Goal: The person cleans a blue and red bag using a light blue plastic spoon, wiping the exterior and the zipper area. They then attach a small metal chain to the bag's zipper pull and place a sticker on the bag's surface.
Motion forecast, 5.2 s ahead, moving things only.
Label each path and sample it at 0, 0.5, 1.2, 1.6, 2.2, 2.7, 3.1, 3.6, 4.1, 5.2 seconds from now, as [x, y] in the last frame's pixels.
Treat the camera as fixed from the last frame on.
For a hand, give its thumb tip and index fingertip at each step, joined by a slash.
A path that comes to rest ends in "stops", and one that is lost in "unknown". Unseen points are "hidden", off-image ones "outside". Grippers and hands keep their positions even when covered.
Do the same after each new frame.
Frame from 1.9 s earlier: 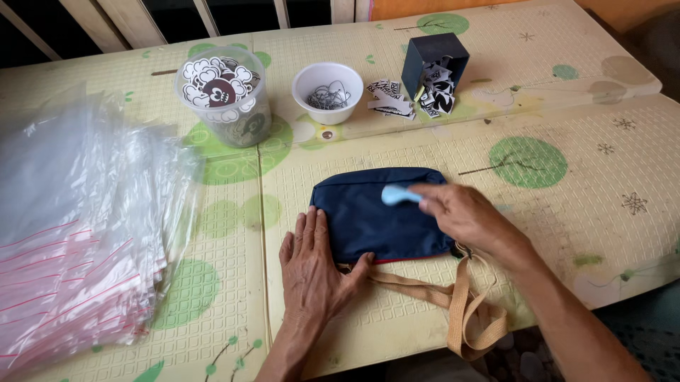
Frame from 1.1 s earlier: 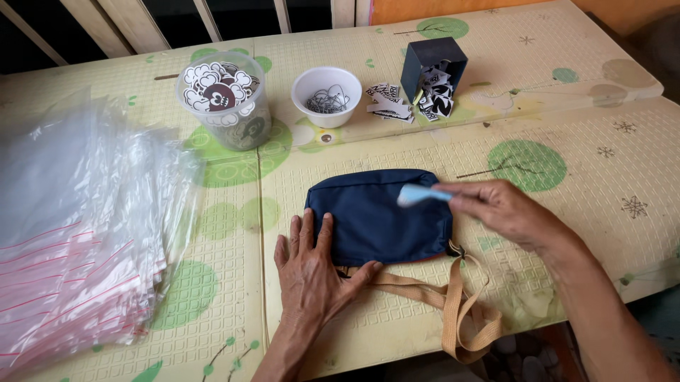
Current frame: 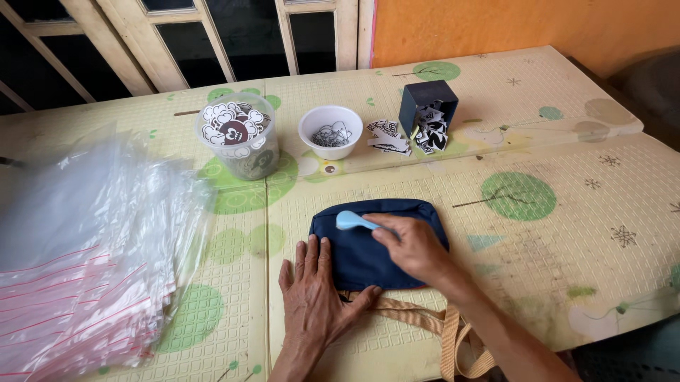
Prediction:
navy and red bag with tan strap: [376, 245] [379, 243] [377, 243] [380, 242] [379, 241] [378, 240] [377, 242] [379, 241] [383, 236] [381, 228]
light blue spoon-shaped plastic brush: [365, 224] [485, 215] [341, 225] [456, 193] [429, 301] [460, 230] [464, 252] [378, 290] [459, 268] [419, 265]
left hand: [377, 289]/[322, 240] [376, 287]/[323, 240] [376, 287]/[314, 227] [374, 285]/[325, 237] [375, 286]/[323, 238] [397, 291]/[366, 244] [433, 286]/[418, 281] [338, 254]/[367, 248] [373, 282]/[376, 277] [370, 250]/[382, 248]
right hand: [373, 233]/[365, 217] [497, 227]/[484, 209] [349, 232]/[336, 219] [459, 201]/[449, 186] [447, 304]/[422, 295] [468, 246]/[466, 259] [473, 269]/[472, 253] [390, 311]/[382, 283] [480, 296]/[467, 265] [432, 285]/[423, 253]

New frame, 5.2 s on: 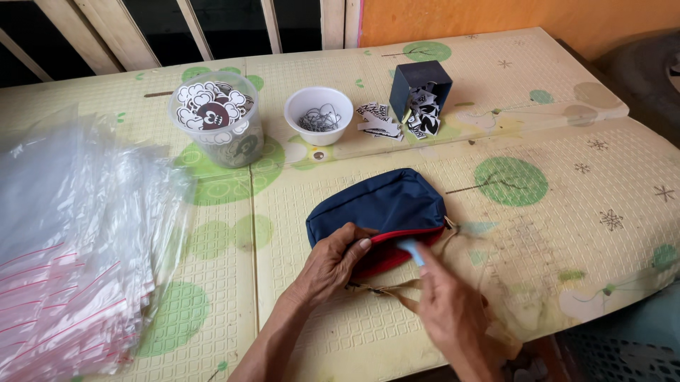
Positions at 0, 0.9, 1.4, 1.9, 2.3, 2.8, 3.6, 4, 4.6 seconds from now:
navy and red bag with tan strap: [376, 218] [376, 220] [380, 219] [382, 220] [382, 221] [383, 224] [394, 222] [384, 209] [352, 237]
light blue spoon-shaped plastic brush: [414, 254] [373, 278] [393, 315] [482, 243] [425, 205] [440, 196] [543, 230] [482, 210] [393, 204]
left hand: [366, 242]/[377, 239] [363, 243]/[376, 236] [371, 250]/[372, 249] [379, 266]/[379, 260] [395, 276]/[393, 244] [393, 276]/[393, 244] [487, 207]/[471, 210] [349, 215]/[333, 210] [306, 267]/[295, 241]
right hand: [428, 274]/[418, 241] [390, 296]/[371, 268] [410, 327]/[387, 310] [508, 266]/[490, 237] [440, 229]/[433, 199] [456, 207]/[442, 194] [547, 250]/[535, 245] [481, 224]/[477, 223] [406, 215]/[396, 194]

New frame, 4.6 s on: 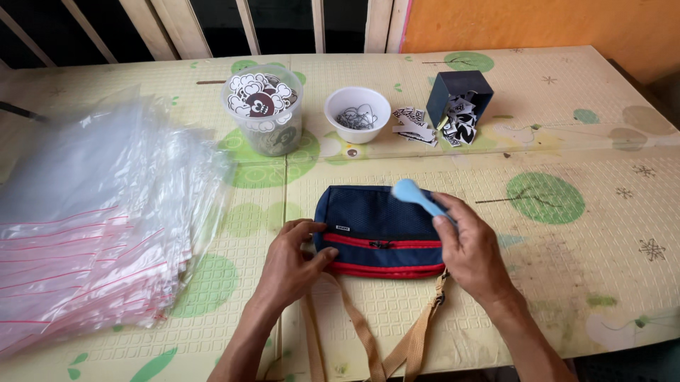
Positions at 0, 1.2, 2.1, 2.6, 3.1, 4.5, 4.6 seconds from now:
light blue spoon-shaped plastic brush: [425, 203] [473, 228] [467, 200] [408, 212] [377, 232] [462, 216] [475, 289]
left hand: [335, 254]/[325, 228] [343, 259]/[324, 231] [343, 259]/[333, 227] [342, 257]/[319, 226] [343, 258]/[320, 228] [418, 227]/[417, 195] [418, 227]/[417, 195]
right hand: [438, 214]/[430, 193] [503, 242]/[476, 220] [485, 209]/[467, 203] [431, 221]/[412, 209] [397, 241]/[379, 231] [482, 227]/[463, 216] [503, 292]/[476, 285]

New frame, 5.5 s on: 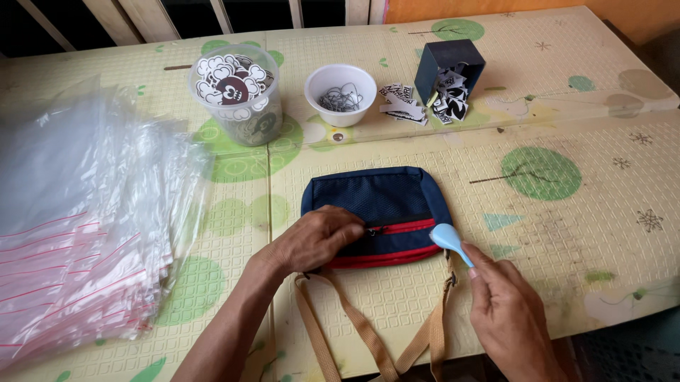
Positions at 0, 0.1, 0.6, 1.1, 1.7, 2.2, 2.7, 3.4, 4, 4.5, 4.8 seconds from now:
light blue spoon-shaped plastic brush: [457, 247] [432, 251] [384, 297] [436, 246] [376, 258] [418, 271] [492, 218] [501, 229] stops
left hand: [359, 229]/[366, 231] [346, 207]/[364, 222] [345, 255]/[351, 254] [346, 230]/[346, 233] [345, 227]/[344, 234] [350, 235]/[354, 232] [330, 255]/[334, 248] [325, 244]/[332, 241] [343, 250]/[334, 252] [376, 235]/[360, 244] [373, 237]/[363, 239]
right hand: [475, 276]/[466, 242] [447, 278]/[438, 246] [406, 323]/[390, 291] [460, 286]/[441, 246] [391, 281]/[384, 256] [436, 291]/[424, 265] [507, 243]/[504, 226] [324, 270]/[335, 274] [425, 272]/[432, 277] [421, 244]/[434, 248] [397, 258]/[396, 241]

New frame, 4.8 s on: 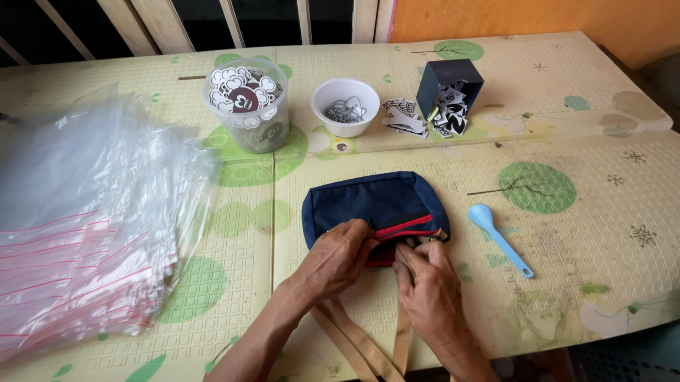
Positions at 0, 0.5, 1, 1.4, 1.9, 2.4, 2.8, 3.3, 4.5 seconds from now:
left hand: [374, 242]/[364, 244] [378, 251]/[367, 252] [352, 299]/[357, 303] [333, 363]/[315, 348] [302, 376]/[304, 377] [367, 271]/[365, 263] [383, 246]/[375, 248] [385, 254]/[376, 252] [378, 240]/[374, 243]
right hand: [397, 265]/[396, 247] [407, 242]/[438, 225] [413, 257]/[395, 251] [421, 252]/[401, 249] [418, 259]/[411, 253] [419, 270]/[425, 270] [404, 265]/[400, 259] [433, 221]/[445, 195] [370, 302]/[395, 289]

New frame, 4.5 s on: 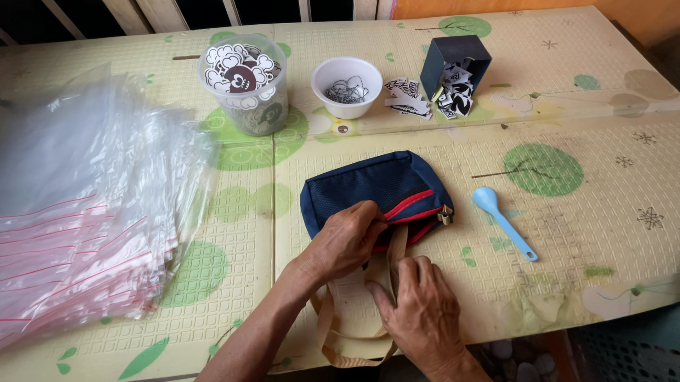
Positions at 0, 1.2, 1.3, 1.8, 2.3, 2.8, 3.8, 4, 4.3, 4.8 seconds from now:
left hand: [380, 224]/[376, 227] [389, 234]/[384, 232] [390, 235]/[384, 233] [386, 257]/[380, 247] [350, 292]/[334, 294] [342, 271]/[336, 288] [324, 280]/[321, 274] [324, 261]/[327, 266] [323, 271]/[331, 262] [326, 274]/[332, 261]
right hand: [372, 286]/[397, 273] [422, 243]/[453, 232] [426, 243]/[437, 239] [441, 213]/[436, 190] [448, 209]/[435, 195] [444, 221]/[431, 198] [443, 215]/[432, 196] [446, 216]/[432, 197] [441, 225]/[432, 191] [437, 276]/[432, 251]

